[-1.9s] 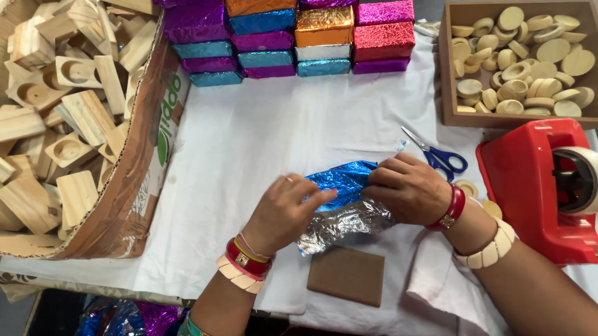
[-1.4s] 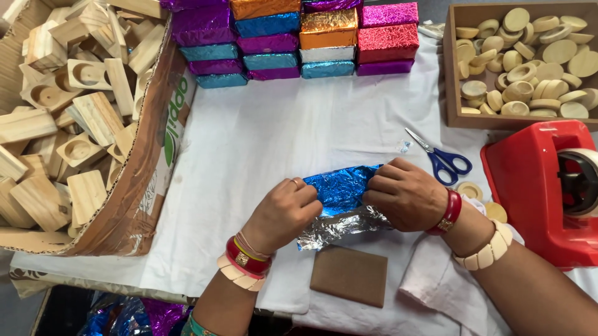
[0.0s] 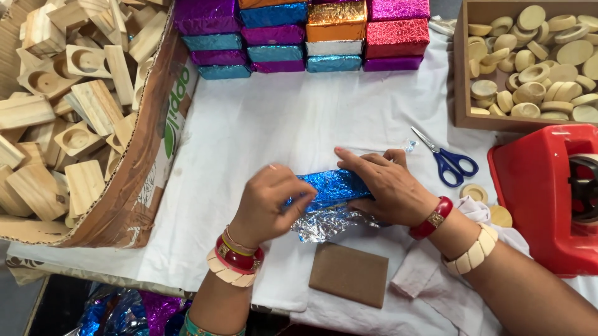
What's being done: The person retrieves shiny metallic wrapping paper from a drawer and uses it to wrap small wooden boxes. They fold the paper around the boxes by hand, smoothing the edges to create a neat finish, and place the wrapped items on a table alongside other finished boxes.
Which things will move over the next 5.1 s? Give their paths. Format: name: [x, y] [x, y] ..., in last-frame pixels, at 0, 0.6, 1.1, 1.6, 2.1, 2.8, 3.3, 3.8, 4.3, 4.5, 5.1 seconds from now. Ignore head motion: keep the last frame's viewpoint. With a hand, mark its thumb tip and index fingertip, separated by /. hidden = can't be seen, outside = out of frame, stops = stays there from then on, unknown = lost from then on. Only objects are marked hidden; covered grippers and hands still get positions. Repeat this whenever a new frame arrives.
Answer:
blue and silver foil wrapping sheet: [335, 200] [343, 197] [342, 203] [339, 203] [342, 198] [335, 199] [335, 197] [336, 203] [337, 198] [338, 191] [334, 187]
small wooden box: hidden hidden hidden hidden hidden hidden hidden [333, 199] [335, 188] [337, 184] [333, 174]
left hand: [314, 203]/[309, 195] [327, 210]/[319, 169] [331, 219]/[320, 177] [323, 220]/[323, 178] [320, 205]/[322, 170] [328, 206]/[322, 168] [327, 215]/[316, 165] [327, 208]/[321, 160] [329, 206]/[318, 159] [325, 196]/[312, 156] [326, 196]/[298, 140]
right hand: [351, 209]/[336, 156] [359, 205]/[347, 155] [368, 210]/[352, 174] [374, 204]/[353, 177] [382, 204]/[357, 167] [350, 203]/[338, 164] [348, 207]/[339, 158] [353, 208]/[343, 162] [355, 202]/[347, 145] [361, 192]/[347, 154] [358, 198]/[353, 140]

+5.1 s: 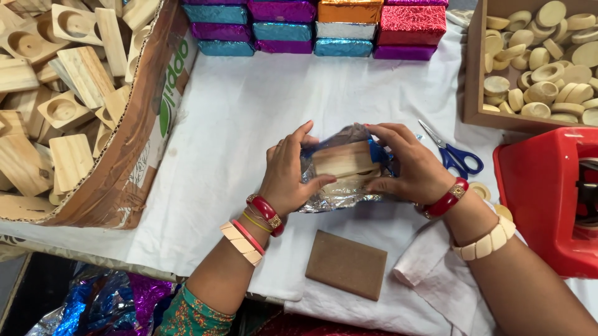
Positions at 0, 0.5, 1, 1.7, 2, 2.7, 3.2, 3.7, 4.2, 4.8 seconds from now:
blue and silver foil wrapping sheet: [344, 175] [347, 183] [347, 181] [354, 179] [354, 180] [352, 181] [358, 181] [358, 177] stops
small wooden box: [344, 161] [345, 162] hidden hidden hidden hidden [362, 176] [359, 171] [358, 170] hidden
left hand: [335, 183]/[309, 123] [331, 185]/[316, 126] [330, 184]/[335, 171] [338, 186]/[332, 178] [347, 165]/[337, 133] [345, 177]/[336, 134] [343, 180]/[339, 136] [340, 176]/[330, 128] [340, 175]/[329, 129] [338, 172]/[320, 130]
right hand: [368, 186]/[368, 126] [366, 182]/[366, 125] [370, 173]/[361, 163] [378, 178]/[378, 177] [378, 178]/[381, 178] [369, 172]/[370, 127] [400, 166]/[388, 136] [405, 174]/[407, 130] [394, 170]/[399, 127] [402, 161]/[402, 136]

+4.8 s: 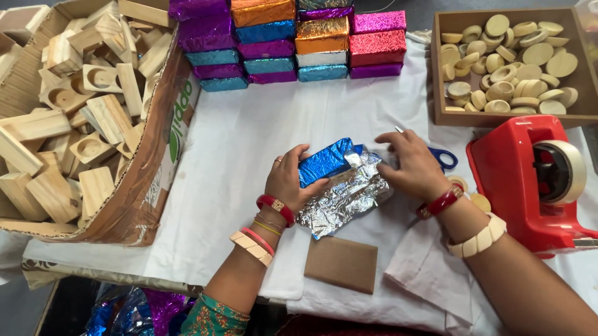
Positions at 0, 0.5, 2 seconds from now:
blue and silver foil wrapping sheet: [341, 184] [337, 184] [325, 183]
left hand: [326, 182]/[306, 146] [326, 182]/[308, 145] [266, 173]/[271, 171]
right hand: [382, 166]/[380, 143] [372, 169]/[354, 129] [342, 178]/[335, 126]

